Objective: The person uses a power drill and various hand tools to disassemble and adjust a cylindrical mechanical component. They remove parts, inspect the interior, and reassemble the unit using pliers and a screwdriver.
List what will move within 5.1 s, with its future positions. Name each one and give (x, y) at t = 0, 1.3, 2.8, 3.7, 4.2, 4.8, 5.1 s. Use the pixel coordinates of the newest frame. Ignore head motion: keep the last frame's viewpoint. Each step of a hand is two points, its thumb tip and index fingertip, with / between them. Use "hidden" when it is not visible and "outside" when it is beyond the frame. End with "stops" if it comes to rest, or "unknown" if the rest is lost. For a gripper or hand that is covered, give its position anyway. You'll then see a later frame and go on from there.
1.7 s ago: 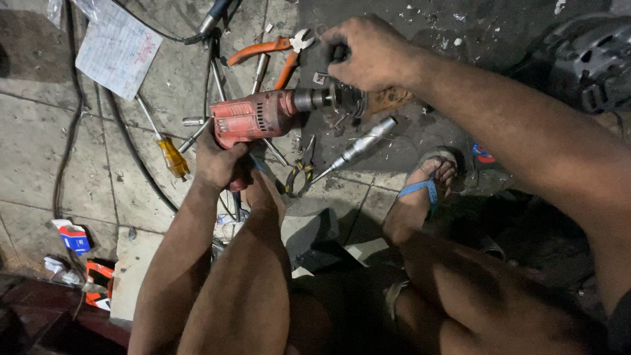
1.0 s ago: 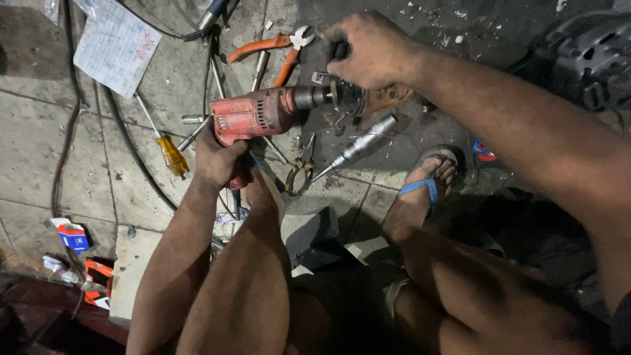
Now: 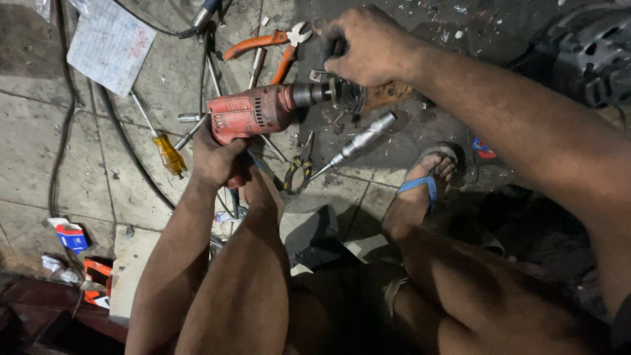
right hand: (327, 65)/(327, 58) (328, 65)/(327, 55) (322, 68)/(327, 59) (326, 67)/(331, 56) (325, 69)/(331, 53) (332, 65)/(340, 56) (334, 65)/(341, 53)

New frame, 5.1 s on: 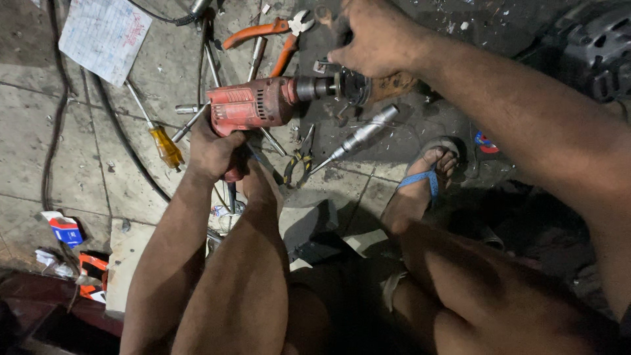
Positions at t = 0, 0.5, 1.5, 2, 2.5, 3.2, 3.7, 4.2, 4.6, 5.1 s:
red power drill: (251, 105) (252, 105) (97, 178) (112, 181) (112, 174) stops
rusty cylindrical motor housing: (385, 86) (384, 86) (379, 71) (390, 79) (391, 73) (393, 69) (383, 72) stops
blue-grey soldering iron: (200, 6) (200, 6) (200, 6) (200, 6) (200, 6) outside outside (257, 162) (269, 155) (271, 147)
left hand: (243, 136)/(234, 104) (244, 136)/(237, 109) (118, 183)/(154, 199) (130, 177)/(162, 190) (108, 188)/(124, 213) (224, 2)/outside (208, 16)/outside (254, 172)/(245, 153) (263, 165)/(258, 142) (268, 157)/(259, 139)
right hand: (335, 57)/(343, 45) (336, 59)/(343, 42) (374, 123)/(389, 31) (408, 87)/(372, 66) (426, 103)/(399, 45) (407, 109)/(369, 74) (394, 122)/(397, 56) (387, 128)/(402, 110) (365, 156)/(365, 144) (392, 173)/(389, 170)

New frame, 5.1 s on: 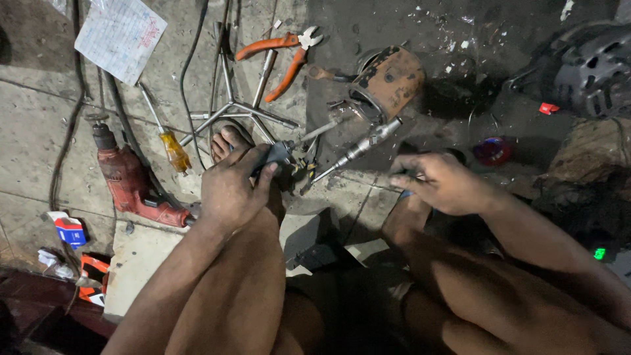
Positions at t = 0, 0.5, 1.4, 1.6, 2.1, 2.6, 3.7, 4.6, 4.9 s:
blue-grey soldering iron: (278, 154) (289, 143) (294, 144) (292, 143) (294, 143) stops
left hand: (273, 165)/(265, 146) (284, 158)/(276, 137) (285, 161)/(280, 139) stops
right hand: (394, 183)/(391, 181) (393, 167)/(386, 156) (377, 165)/(372, 143) (374, 162)/(371, 143) (372, 158)/(374, 145) (371, 158)/(374, 146) (371, 156)/(377, 150) (369, 158)/(377, 152) (365, 160)/(374, 156)

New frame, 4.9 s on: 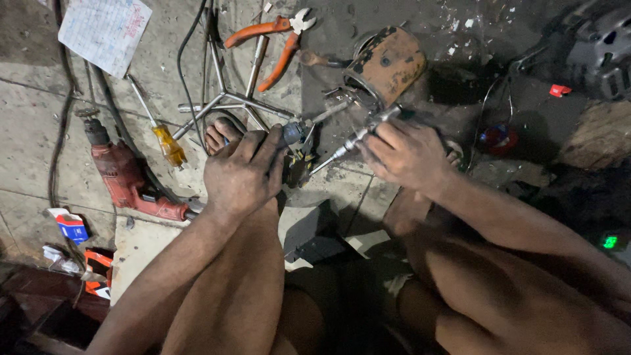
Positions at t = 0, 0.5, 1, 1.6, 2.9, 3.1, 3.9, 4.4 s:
rusty cylindrical motor housing: (387, 66) (387, 66) (387, 66) (378, 78) (379, 72) stops
blue-grey soldering iron: (292, 132) (281, 134) (256, 151) (243, 117) (236, 113) stops
left hand: (281, 153)/(279, 128) (274, 156)/(268, 131) (251, 158)/(239, 128) (254, 135)/(238, 111) (332, 106)/(331, 95) (331, 103)/(329, 94) (336, 102)/(333, 88) (333, 102)/(330, 88)
right hand: (365, 149)/(374, 145) (376, 157)/(373, 139) (382, 145)/(398, 147) (376, 120)/(354, 63) (376, 122)/(360, 79) (370, 122)/(358, 77) (362, 117)/(355, 70) (355, 118)/(351, 68)

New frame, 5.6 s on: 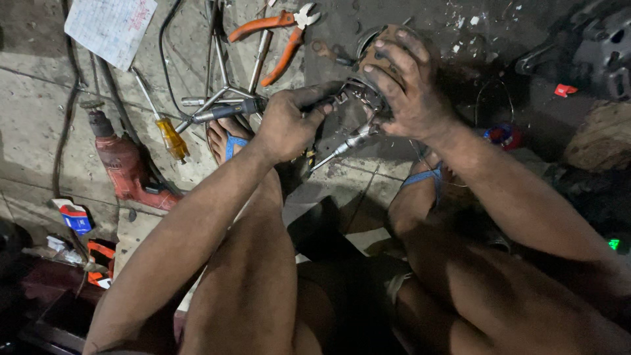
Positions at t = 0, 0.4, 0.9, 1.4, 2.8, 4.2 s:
yellow and black needle-nose pliers: (309, 156) (309, 156) (309, 156) (313, 146) (392, 168) (389, 147)
left hand: (329, 109)/(334, 90) (276, 106)/(267, 82) (295, 147)/(275, 151) (306, 167)/(304, 166) (313, 143)/(306, 131) (298, 131)/(287, 119)
right hand: (356, 118)/(364, 70) (373, 122)/(362, 71) (417, 159)/(424, 146) (406, 130)/(429, 97) (387, 183)/(389, 162) (382, 158)/(394, 131)

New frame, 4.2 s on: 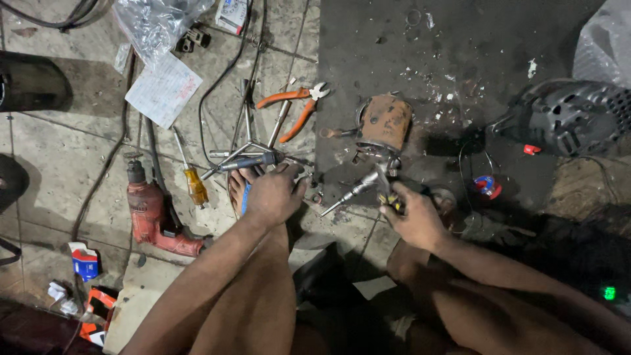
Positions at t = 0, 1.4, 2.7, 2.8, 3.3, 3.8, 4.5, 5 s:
left hand: (305, 183)/(296, 173) (303, 189)/(297, 176) (302, 192)/(295, 179) (302, 192)/(295, 179) (302, 192)/(294, 182) (302, 193)/(294, 185) (301, 197)/(294, 185) (294, 187)/(285, 176)
right hand: (382, 209)/(391, 185) (391, 207)/(396, 188) (393, 203)/(398, 187) (394, 202)/(398, 188) (395, 205)/(395, 191) (390, 203)/(399, 184) (377, 210)/(390, 212) (381, 212)/(384, 206)

